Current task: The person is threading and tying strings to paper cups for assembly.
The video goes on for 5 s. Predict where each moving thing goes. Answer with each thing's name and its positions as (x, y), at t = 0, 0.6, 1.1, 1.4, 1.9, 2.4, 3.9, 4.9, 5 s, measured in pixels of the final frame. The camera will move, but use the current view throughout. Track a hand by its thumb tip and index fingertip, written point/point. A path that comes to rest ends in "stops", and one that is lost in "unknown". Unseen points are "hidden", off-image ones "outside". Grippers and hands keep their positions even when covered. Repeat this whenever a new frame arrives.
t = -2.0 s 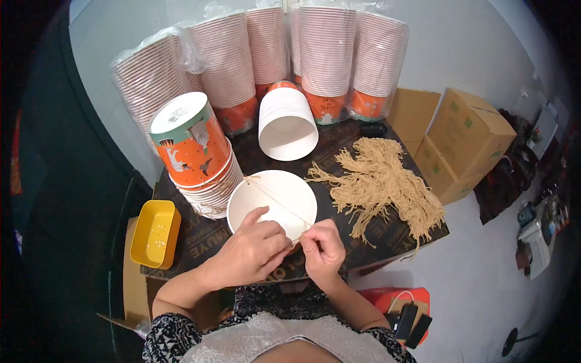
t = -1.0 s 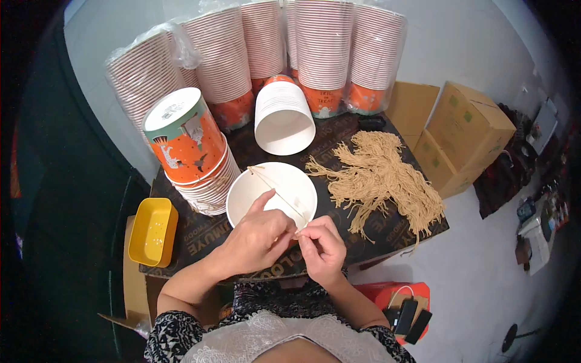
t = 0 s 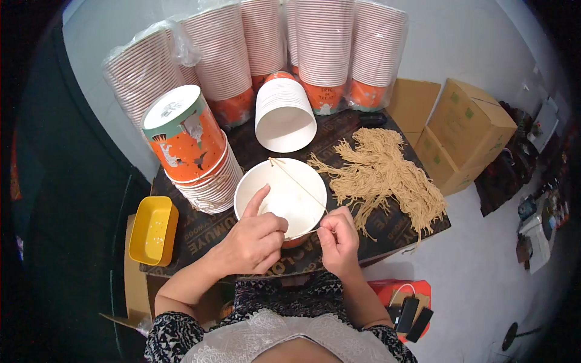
orange printed paper cup: (281, 200) (276, 201) (111, 194) (118, 116) (151, 102) (181, 132) stops
orange printed paper cup: hidden hidden hidden hidden hidden hidden (301, 145) (281, 198) (275, 199)
tan twine string: (308, 192) (298, 212) hidden hidden hidden hidden hidden hidden hidden
left hand: (277, 246)/(275, 244) (236, 204)/(229, 214) (94, 184)/(92, 182) (167, 105)/(158, 97) (218, 101)/(207, 88) (244, 152)/(234, 135) (265, 162)/(261, 148) (256, 225)/(242, 183) (259, 224)/(245, 181)
right hand: (321, 227)/(325, 229) (283, 267)/(285, 265) (314, 247)/(308, 245) (322, 242)/(317, 244) (312, 250)/(308, 250) (312, 252)/(309, 250) (336, 152)/(328, 154) (321, 201)/(311, 212) (315, 205)/(304, 214)

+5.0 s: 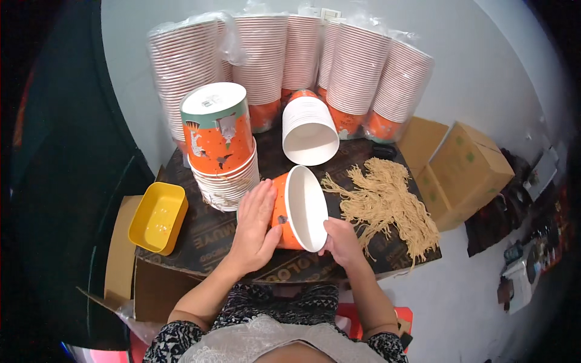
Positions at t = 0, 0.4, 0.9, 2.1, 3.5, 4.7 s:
orange printed paper cup: (292, 209) (283, 217) (283, 212) (285, 208) (297, 226) (290, 216)
left hand: (277, 229)/(273, 187) (295, 249)/(297, 211) (294, 241)/(299, 207) (282, 238)/(280, 236) (296, 269)/(295, 204) (294, 251)/(291, 222)
right hand: (325, 221)/(313, 228) (327, 228)/(322, 226) (315, 240)/(307, 238) (289, 245)/(292, 242) (332, 238)/(324, 228) (314, 246)/(308, 238)

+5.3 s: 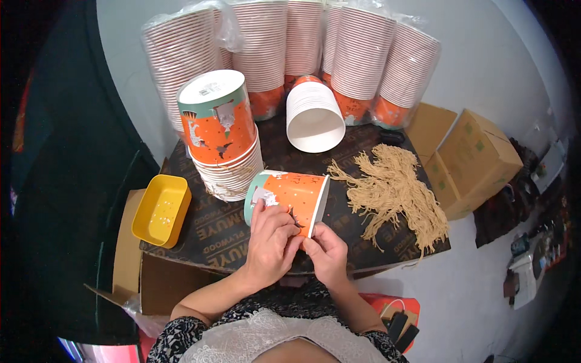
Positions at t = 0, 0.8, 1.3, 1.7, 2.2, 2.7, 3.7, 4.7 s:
orange printed paper cup: (289, 202) (292, 189) (325, 182) (329, 185) (313, 193) (293, 196) stops
left hand: (299, 238)/(295, 231) (277, 208)/(278, 202) (263, 276)/(266, 261) (266, 275)/(269, 267) (182, 220)/(182, 216) (154, 205)/(152, 200) (229, 223)/(230, 217) (278, 275)/(276, 276)
right hand: (303, 240)/(300, 236) (312, 219)/(313, 217) (338, 215)/(341, 215) (333, 219)/(337, 219) (339, 217)/(341, 212) (317, 230)/(313, 215) (337, 247)/(338, 244) (320, 258)/(309, 245)

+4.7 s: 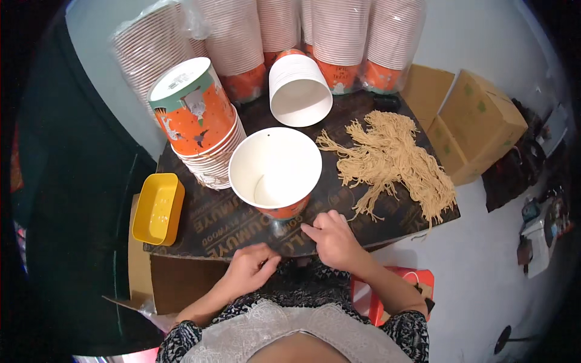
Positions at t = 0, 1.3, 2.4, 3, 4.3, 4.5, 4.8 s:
tan twine string: hidden (335, 236) (331, 232) (320, 221) (308, 206) stops
left hand: (276, 260)/(274, 261) (236, 222)/(233, 221) (331, 240)/(329, 244) (257, 214)/(258, 197) (280, 193)/(290, 177) (295, 200)/(307, 190) (296, 193)/(291, 194)
right hand: (319, 237)/(306, 226) (334, 222)/(323, 217) (337, 223)/(329, 212) (328, 225)/(331, 230) (307, 208)/(317, 214) (307, 203)/(312, 210) (310, 209)/(314, 211)

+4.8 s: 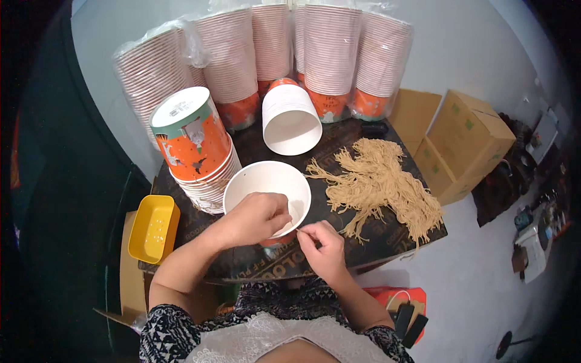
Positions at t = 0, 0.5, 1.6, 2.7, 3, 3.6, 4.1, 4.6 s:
orange printed paper cup: (268, 198) (265, 194) (268, 194) (270, 191) (272, 190) (276, 190) (272, 189) (277, 189)
tan twine string: (298, 231) (301, 221) (302, 196) (303, 200) (301, 199) (300, 209) (310, 206) (308, 202)
left hand: (287, 219)/(282, 219) (302, 212)/(292, 221) (302, 211)/(297, 213) (298, 214)/(295, 208) (296, 211)/(289, 207) (290, 204)/(285, 202) (285, 197)/(281, 198) (289, 197)/(285, 198)
right hand: (300, 233)/(304, 235) (310, 231)/(307, 224) (312, 209)/(307, 198) (307, 206)/(299, 194) (306, 204)/(297, 191) (306, 226)/(310, 226) (315, 220)/(316, 212) (308, 221)/(308, 219)

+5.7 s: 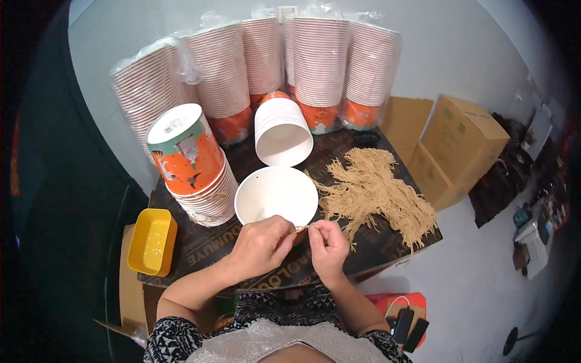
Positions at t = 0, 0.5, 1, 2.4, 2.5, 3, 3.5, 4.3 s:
orange printed paper cup: (276, 201) (278, 202) (278, 200) (282, 201) (278, 201) (276, 222) (279, 229) (265, 193)
tan twine string: (305, 227) (302, 226) (300, 228) (321, 233) (321, 231) (316, 214) (310, 195) (303, 198)
left hand: (292, 237)/(288, 234) (291, 238)/(288, 234) (296, 232)/(291, 229) (287, 227)/(283, 229) (286, 226)/(282, 228) (248, 235)/(268, 225) (255, 266)/(260, 263) (291, 240)/(289, 218)
right hand: (310, 227)/(312, 226) (307, 225)/(308, 224) (301, 231)/(303, 228) (344, 232)/(339, 227) (343, 229)/(338, 225) (312, 217)/(311, 223) (328, 195)/(321, 194) (353, 203)/(347, 207)

